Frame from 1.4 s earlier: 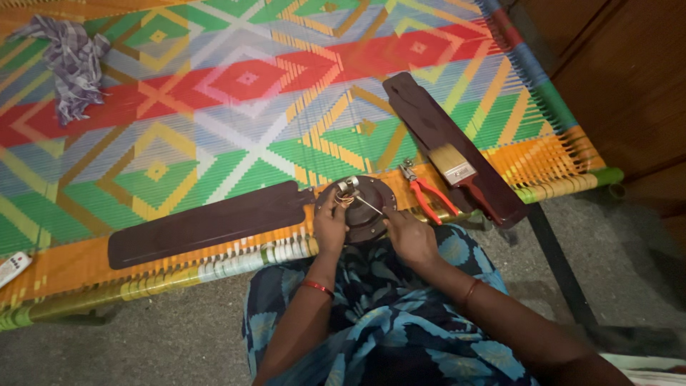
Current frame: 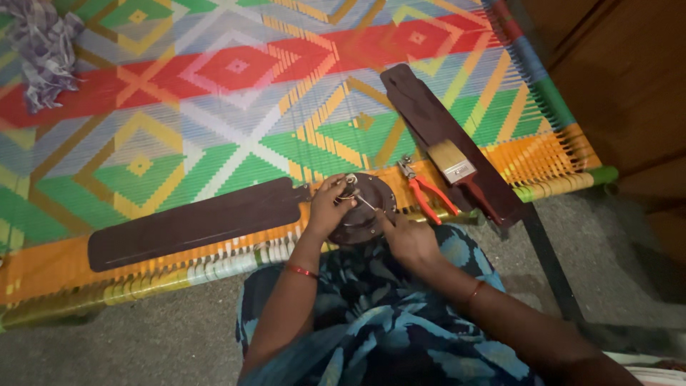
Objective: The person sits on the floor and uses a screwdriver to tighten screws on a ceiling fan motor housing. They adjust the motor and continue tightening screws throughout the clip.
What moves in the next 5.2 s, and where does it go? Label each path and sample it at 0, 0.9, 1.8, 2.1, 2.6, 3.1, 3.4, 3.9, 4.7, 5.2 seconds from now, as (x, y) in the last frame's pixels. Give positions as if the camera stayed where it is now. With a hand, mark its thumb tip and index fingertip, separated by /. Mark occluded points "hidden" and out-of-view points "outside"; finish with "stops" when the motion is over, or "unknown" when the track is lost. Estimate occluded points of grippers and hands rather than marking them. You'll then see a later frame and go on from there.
right hand: (393, 230)/(381, 209) (396, 228)/(383, 208) (395, 228)/(381, 207) (381, 215)/(379, 206) (387, 218)/(384, 207) (392, 228)/(385, 209) (392, 228)/(384, 209) (394, 231)/(380, 208) (383, 219)/(379, 210) (390, 225)/(380, 206)

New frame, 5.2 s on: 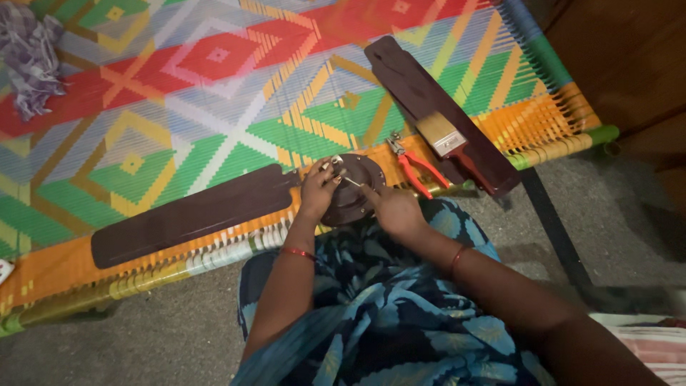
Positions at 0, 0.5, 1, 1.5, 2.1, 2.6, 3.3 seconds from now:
thin metal screwdriver: (363, 188) (365, 189) (364, 188) (366, 192) (396, 196) (407, 192) (383, 178)
left hand: (338, 178)/(336, 165) (338, 178)/(336, 162) (339, 179)/(336, 166) (342, 180)/(339, 165) (311, 192)/(304, 173) (314, 207)/(302, 197) (319, 214)/(303, 202)
right hand: (377, 206)/(367, 187) (372, 190)/(363, 192) (381, 204)/(368, 184) (371, 191)/(367, 195) (404, 214)/(398, 199) (411, 209)/(406, 200) (393, 198)/(386, 176)

